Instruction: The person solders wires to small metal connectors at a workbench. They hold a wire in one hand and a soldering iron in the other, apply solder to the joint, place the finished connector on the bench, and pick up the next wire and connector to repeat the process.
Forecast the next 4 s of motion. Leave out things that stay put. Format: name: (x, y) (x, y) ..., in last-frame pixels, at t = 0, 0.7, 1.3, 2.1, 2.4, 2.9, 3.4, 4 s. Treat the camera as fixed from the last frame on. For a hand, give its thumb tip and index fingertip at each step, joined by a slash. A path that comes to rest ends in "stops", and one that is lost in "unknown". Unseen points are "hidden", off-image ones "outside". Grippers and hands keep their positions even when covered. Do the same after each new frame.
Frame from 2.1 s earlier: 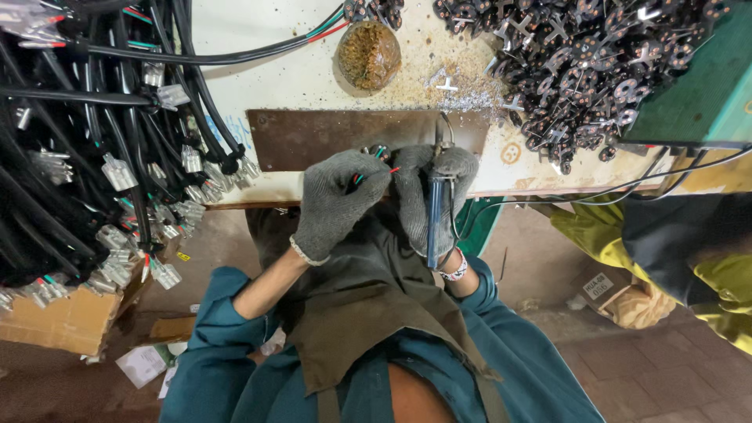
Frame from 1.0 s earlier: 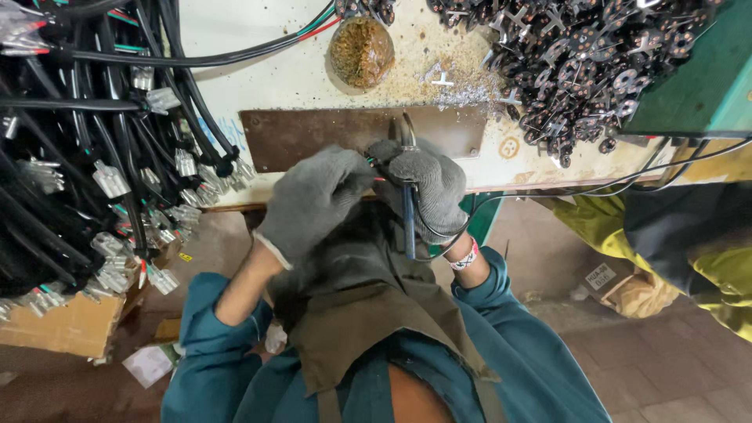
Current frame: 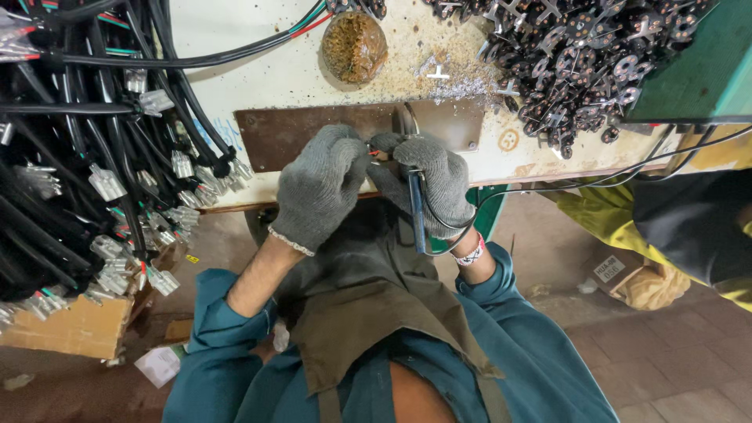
blue-handled soldering iron: (416, 188) (431, 213) (416, 223) (419, 219) (420, 217) (416, 217) (456, 184) (511, 109)
right hand: (372, 172)/(401, 152) (404, 193)/(409, 181) (397, 209)/(394, 193) (397, 203)/(398, 188) (396, 202)/(400, 187) (393, 200)/(390, 186) (437, 155)/(415, 157) (485, 59)/(518, 53)

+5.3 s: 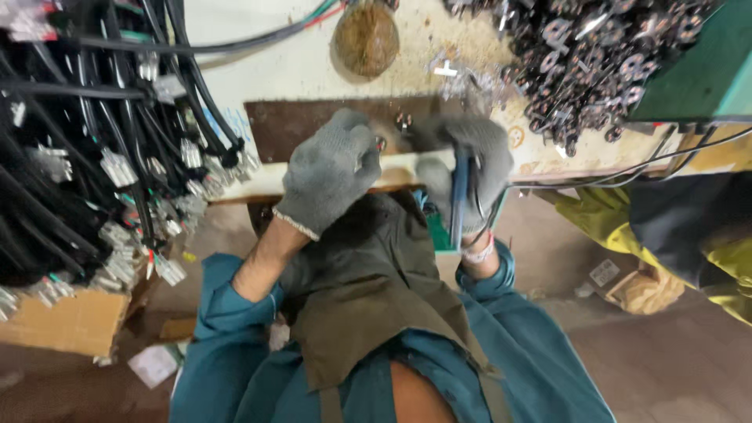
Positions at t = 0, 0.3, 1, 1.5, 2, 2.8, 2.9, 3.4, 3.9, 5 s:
blue-handled soldering iron: (461, 174) (445, 165) (459, 171) (460, 166) (468, 192) (442, 189) (441, 190) (443, 211) (433, 196) (449, 191)
black cable with colored wires: (370, 153) (376, 152) (355, 171) hidden hidden hidden hidden hidden hidden hidden
black cable with colored wires: (211, 49) (211, 49) (211, 49) (220, 65) (225, 223) (350, 186) (355, 191) (361, 195) (355, 189) (365, 187)
small round metal connector: (381, 143) (383, 146) (410, 164) hidden hidden hidden hidden hidden hidden hidden
left hand: (372, 152)/(367, 149) (377, 157)/(369, 153) (345, 179)/(337, 165) (257, 68)/(230, 10) (211, 204)/(216, 180) (354, 190)/(353, 180) (360, 196)/(359, 183) (366, 197)/(362, 184) (352, 185)/(353, 183) (383, 185)/(381, 179)
right hand: (415, 150)/(428, 139) (402, 145)/(431, 127) (418, 141)/(453, 124) (426, 136)/(459, 123) (424, 165)/(440, 152) (415, 169)/(434, 151) (397, 176)/(428, 155) (382, 199)/(395, 189) (376, 197)/(398, 166) (403, 179)/(440, 164)

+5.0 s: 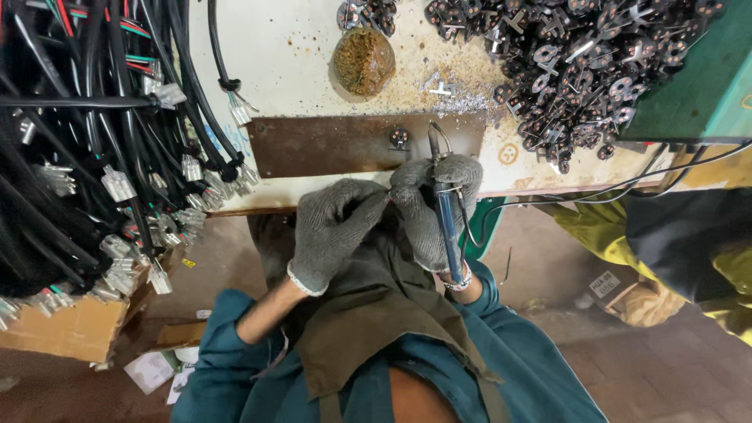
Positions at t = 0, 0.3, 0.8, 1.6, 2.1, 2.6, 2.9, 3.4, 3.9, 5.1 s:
blue-handled soldering iron: (444, 206) (445, 184) (435, 183) (432, 216) (424, 219) (425, 217) (428, 215) (427, 216) (426, 216) (397, 220)
black cable with colored wires: (362, 200) (318, 128) (325, 111) (358, 170) stops
small round metal connector: (398, 137) (398, 137) (397, 146) (376, 152) stops
left hand: (379, 199)/(378, 193) (344, 124)/(333, 119) (346, 98)/(335, 94) (362, 168)/(360, 158) (369, 167)/(361, 161) (376, 171)/(370, 154) (374, 167)/(369, 155) (375, 172)/(370, 157) (375, 174)/(369, 156) (376, 157)/(364, 160)
right hand: (399, 193)/(435, 179) (404, 165)/(436, 155) (395, 164)/(426, 155) (412, 197)/(414, 186) (397, 200)/(401, 192) (404, 196)/(405, 189) (403, 195)/(408, 187) (399, 194)/(404, 189) (401, 194)/(406, 184) (377, 207)/(379, 197)

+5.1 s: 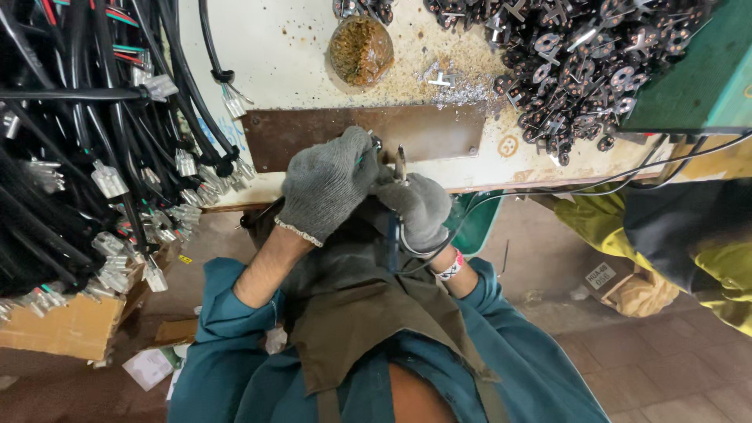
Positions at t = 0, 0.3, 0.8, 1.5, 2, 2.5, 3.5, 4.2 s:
blue-handled soldering iron: (396, 214) (403, 214) (430, 202) (439, 197) (440, 194) (432, 205) (411, 191) (416, 187)
black cable with colored wires: (358, 162) (357, 167) (353, 183) (350, 179) (353, 182) (353, 177) (359, 182) (363, 162)
small round metal connector: (374, 142) (373, 141) (371, 144) (357, 140) (361, 148) (365, 142) (375, 159) (381, 151)
left hand: (374, 150)/(362, 153) (374, 149)/(363, 151) (369, 180)/(359, 166) (362, 184)/(361, 172) (370, 184)/(369, 180) (367, 164)/(365, 167) (368, 189)/(367, 175) (367, 158)/(363, 149)
right hand: (376, 202)/(377, 192) (375, 201)/(385, 188) (381, 191)/(387, 183) (390, 195)/(415, 169) (391, 180)/(406, 166) (401, 169)/(425, 182) (379, 181)/(401, 163) (376, 170)/(402, 155)

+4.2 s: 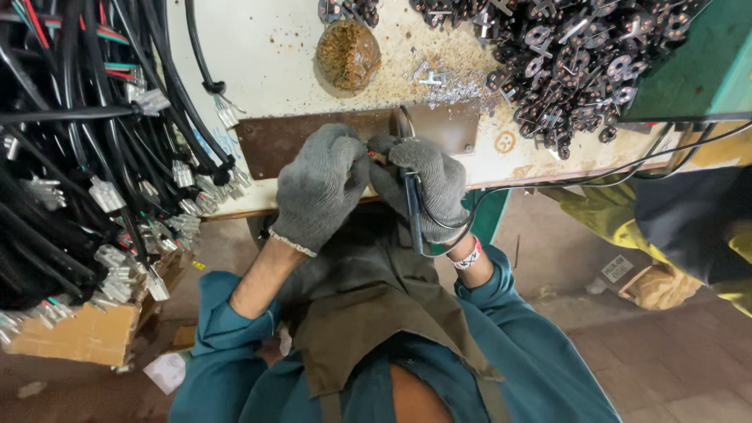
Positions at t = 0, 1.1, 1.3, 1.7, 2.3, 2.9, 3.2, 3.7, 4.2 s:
blue-handled soldering iron: (411, 188) (426, 207) (419, 217) (426, 209) (417, 214) (417, 207) (464, 178) (473, 156) (411, 192)
right hand: (372, 172)/(396, 156) (400, 187)/(404, 181) (396, 196)/(397, 186) (407, 191)/(406, 182) (396, 199)/(389, 186) (390, 194)/(391, 179) (428, 164)/(417, 139) (444, 114)/(460, 112) (398, 176)/(392, 154)

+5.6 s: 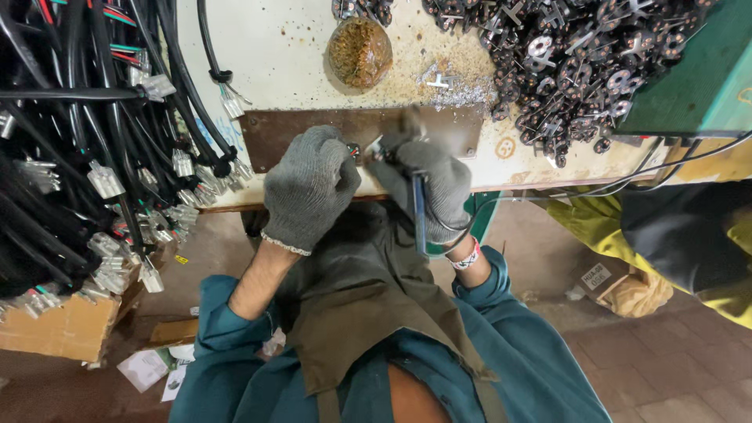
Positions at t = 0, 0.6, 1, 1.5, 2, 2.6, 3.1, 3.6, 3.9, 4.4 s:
blue-handled soldering iron: (418, 188) (418, 180) (446, 181) (451, 179) (455, 190) (426, 208) (427, 215) (419, 226) (421, 222) (438, 221)
black cable with colored wires: (347, 160) (363, 171) (328, 191) hidden hidden hidden hidden hidden hidden hidden
black cable with colored wires: (204, 32) (204, 32) (204, 32) (192, 14) (327, 185) (338, 196) (338, 208) (352, 204) stops
small round metal connector: (354, 150) (372, 162) (382, 175) hidden hidden hidden hidden hidden hidden hidden
small round metal connector: (378, 150) (387, 127) (393, 130) stops
left hand: (347, 160)/(342, 155) (371, 176)/(361, 160) (321, 192)/(318, 166) (230, 11)/outside (319, 206)/(315, 178) (347, 198)/(347, 192) (356, 209)/(352, 192) (359, 212)/(358, 191) (358, 203)/(361, 194) (368, 214)/(368, 198)
right hand: (374, 166)/(409, 155) (376, 160)/(405, 144) (403, 157)/(431, 149) (419, 157)/(445, 146) (403, 170)/(430, 157) (372, 204)/(387, 178) (372, 204)/(393, 190) (375, 210)/(399, 201) (368, 212)/(394, 191) (383, 207)/(411, 195)

